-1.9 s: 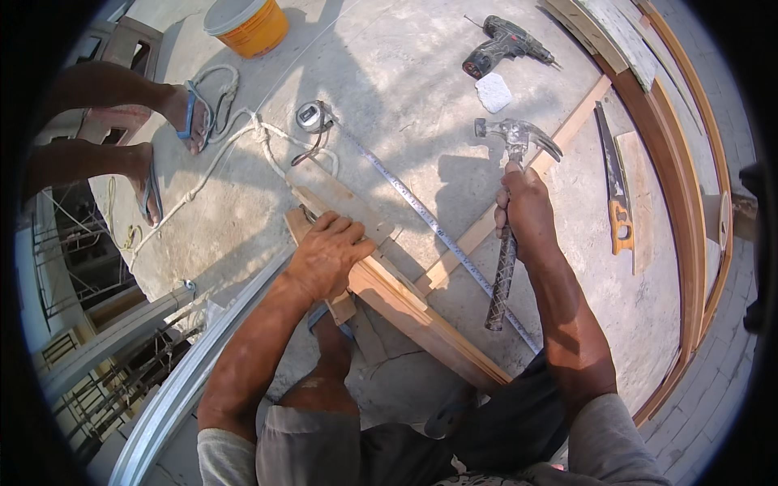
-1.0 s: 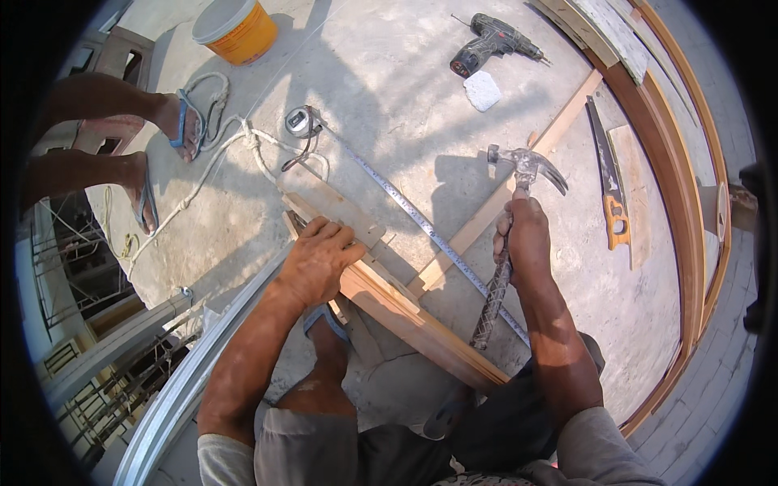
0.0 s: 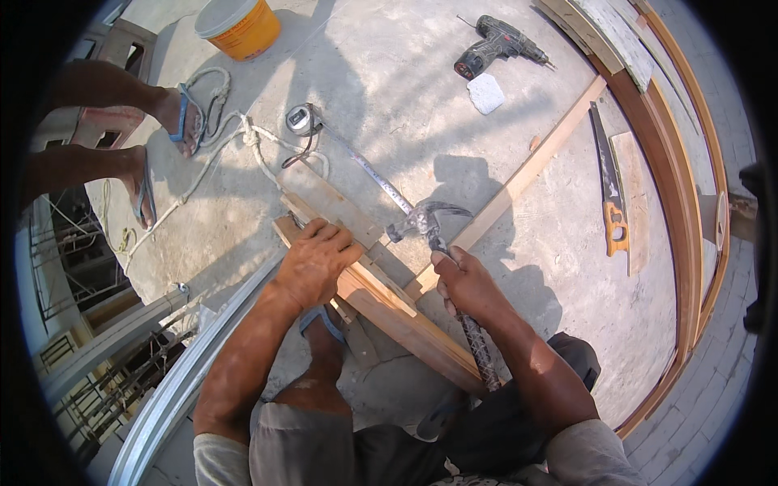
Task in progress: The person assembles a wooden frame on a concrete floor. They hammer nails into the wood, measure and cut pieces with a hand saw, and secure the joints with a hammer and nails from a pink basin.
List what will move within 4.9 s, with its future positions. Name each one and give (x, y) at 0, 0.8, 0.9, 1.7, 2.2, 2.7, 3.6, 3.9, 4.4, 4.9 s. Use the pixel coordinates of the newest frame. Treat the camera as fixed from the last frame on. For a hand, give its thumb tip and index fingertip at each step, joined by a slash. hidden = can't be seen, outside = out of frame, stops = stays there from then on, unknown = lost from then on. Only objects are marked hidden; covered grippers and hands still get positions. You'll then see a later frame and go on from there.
claw hammer: (452, 279) (539, 228) (539, 219) (536, 213) (536, 213) (527, 214) (451, 249) (469, 226) (460, 234) (465, 240)
metal nail: hidden hidden hidden hidden (401, 234) (352, 229) (353, 231) stops
left hand: (331, 269)/(351, 256) (328, 268)/(346, 255) (328, 268)/(344, 254) (357, 283)/(366, 232) (397, 235)/(397, 224) (354, 234)/(347, 223) (348, 239)/(337, 227) (347, 237)/(337, 225) (341, 241)/(337, 229) (269, 377)/(280, 297)
right hand: (490, 219)/(482, 239) (529, 209)/(532, 223) (530, 214)/(537, 217) (486, 227)/(482, 232) (411, 231)/(400, 239) (530, 239)/(536, 230) (435, 245)/(437, 261) (456, 225)/(450, 232) (445, 235)/(446, 238) (458, 244)/(456, 260)

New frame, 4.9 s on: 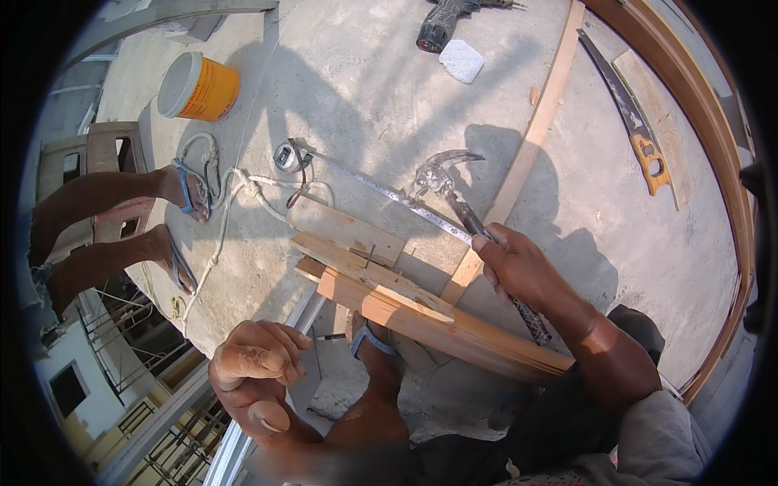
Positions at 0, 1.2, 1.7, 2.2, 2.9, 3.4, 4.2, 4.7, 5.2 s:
claw hammer: (478, 234) (468, 248) (469, 254) (461, 258) (453, 260) (455, 259) (469, 220) (514, 180) (485, 218)
left hand: (275, 431)/(273, 361) outside (304, 223)/(285, 226) (313, 228)/(299, 228) stops
right hand: (477, 237)/(482, 252) (468, 257)/(473, 259) (470, 257)/(479, 273) (461, 264)/(467, 273) (454, 266)/(460, 272) (454, 265)/(459, 269) (473, 230)/(471, 238) (509, 178)/(501, 199) (486, 209)/(484, 228)

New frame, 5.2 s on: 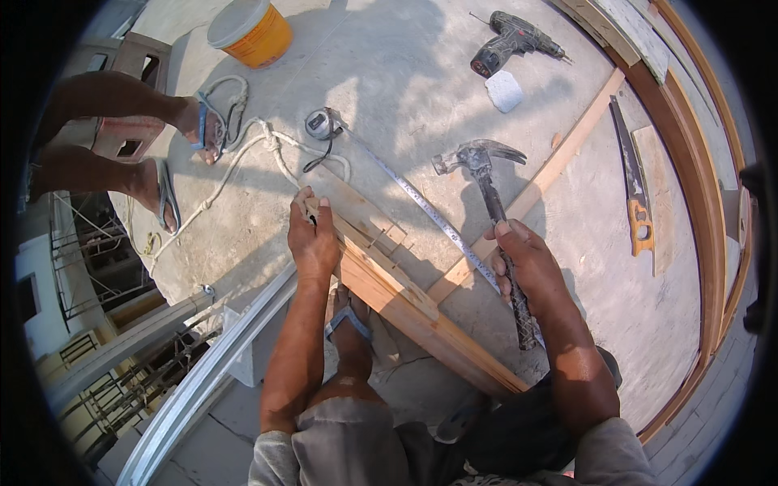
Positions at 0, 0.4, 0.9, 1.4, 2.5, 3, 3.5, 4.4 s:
claw hammer: (501, 227) (476, 243) (519, 228) (552, 208) (515, 203) (453, 266) (465, 258) (460, 261)
right hand: (498, 222)/(489, 240) (482, 239)/(476, 255) (523, 222)/(513, 243) (551, 197)/(535, 217) (535, 187)/(525, 206) (479, 244)/(479, 262) (490, 250)/(491, 267) (456, 268)/(463, 280)

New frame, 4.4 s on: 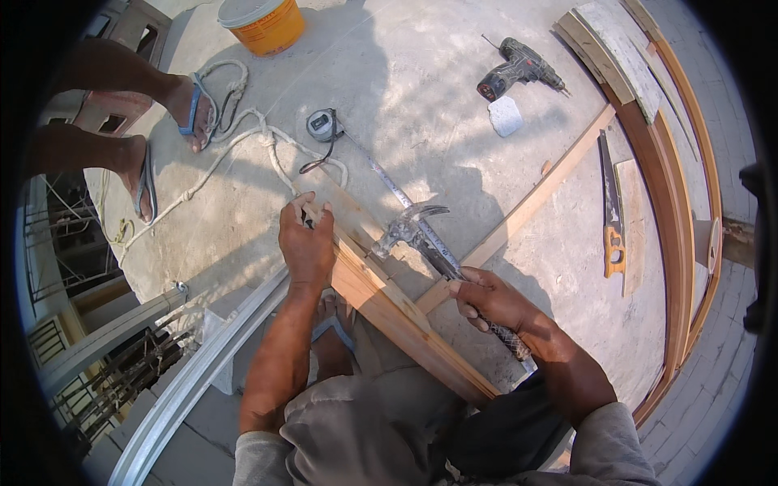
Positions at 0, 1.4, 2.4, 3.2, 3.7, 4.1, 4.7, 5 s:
claw hammer: (455, 276) (579, 238) (494, 275) (540, 216) (498, 283) (481, 273) (447, 310) (522, 275)
left hand: (326, 209)/(311, 198) (334, 227)/(299, 195) (336, 224)/(300, 194) (338, 223)/(302, 194) (334, 225)/(300, 194) (327, 212)/(300, 195) (319, 208)/(304, 200) (319, 208)/(306, 202)
right hand: (452, 283)/(456, 294) (574, 235)/(553, 253) (491, 282)/(493, 301) (538, 211)/(529, 242) (490, 283)/(486, 307) (485, 270)/(468, 292) (460, 297)/(442, 318) (527, 272)/(503, 284)

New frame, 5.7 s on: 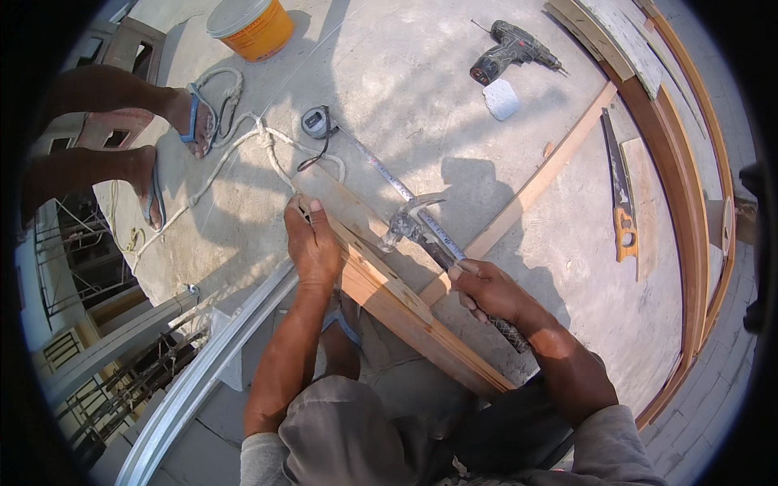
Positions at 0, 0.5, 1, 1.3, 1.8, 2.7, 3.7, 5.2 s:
claw hammer: (451, 266) (497, 244) (527, 237) (547, 215) (541, 215) stops
short wooden board: hidden hidden hidden hidden hidden (341, 262) (338, 290) (346, 258)
left hand: (313, 200)/(303, 197) (319, 202)/(302, 197) (321, 201)/(303, 196) (318, 220)/(299, 205) (295, 258)/(292, 250) (343, 266)/(322, 259) (328, 309)/(324, 275) (310, 237)/(299, 225)
right hand: (456, 255)/(459, 278) (496, 251)/(495, 274) (521, 247)/(521, 261) (545, 229)/(556, 224) (289, 246)/(301, 232) (396, 355)/(405, 341) (381, 348)/(391, 295) (388, 312)/(400, 273)

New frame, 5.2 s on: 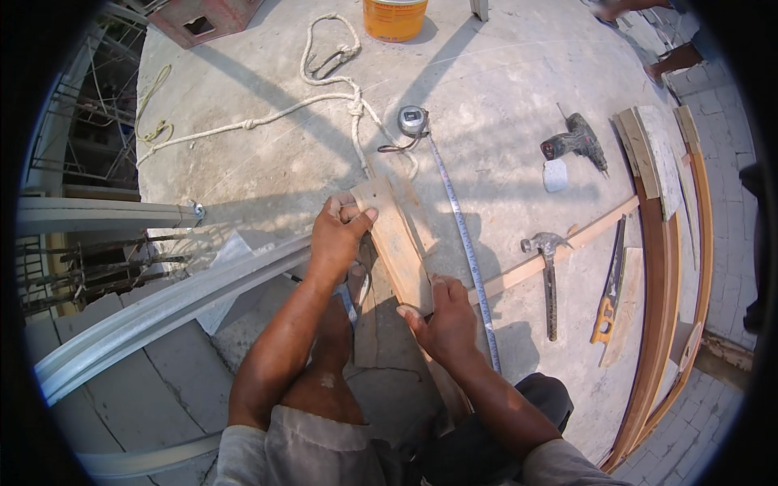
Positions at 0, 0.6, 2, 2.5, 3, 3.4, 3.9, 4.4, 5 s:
left hand: (372, 211)/(360, 196) (369, 207)/(353, 190) (378, 190)/(377, 180) (375, 187)/(376, 179) (375, 187)/(377, 176) (374, 187)/(377, 175) (374, 186)/(376, 177) (374, 181)/(377, 178) (369, 179)/(373, 177)
right hand: (409, 309)/(435, 278) (403, 306)/(432, 271) (399, 305)/(429, 272) (398, 304)/(428, 269) (396, 304)/(428, 269) (393, 303)/(426, 269) stops

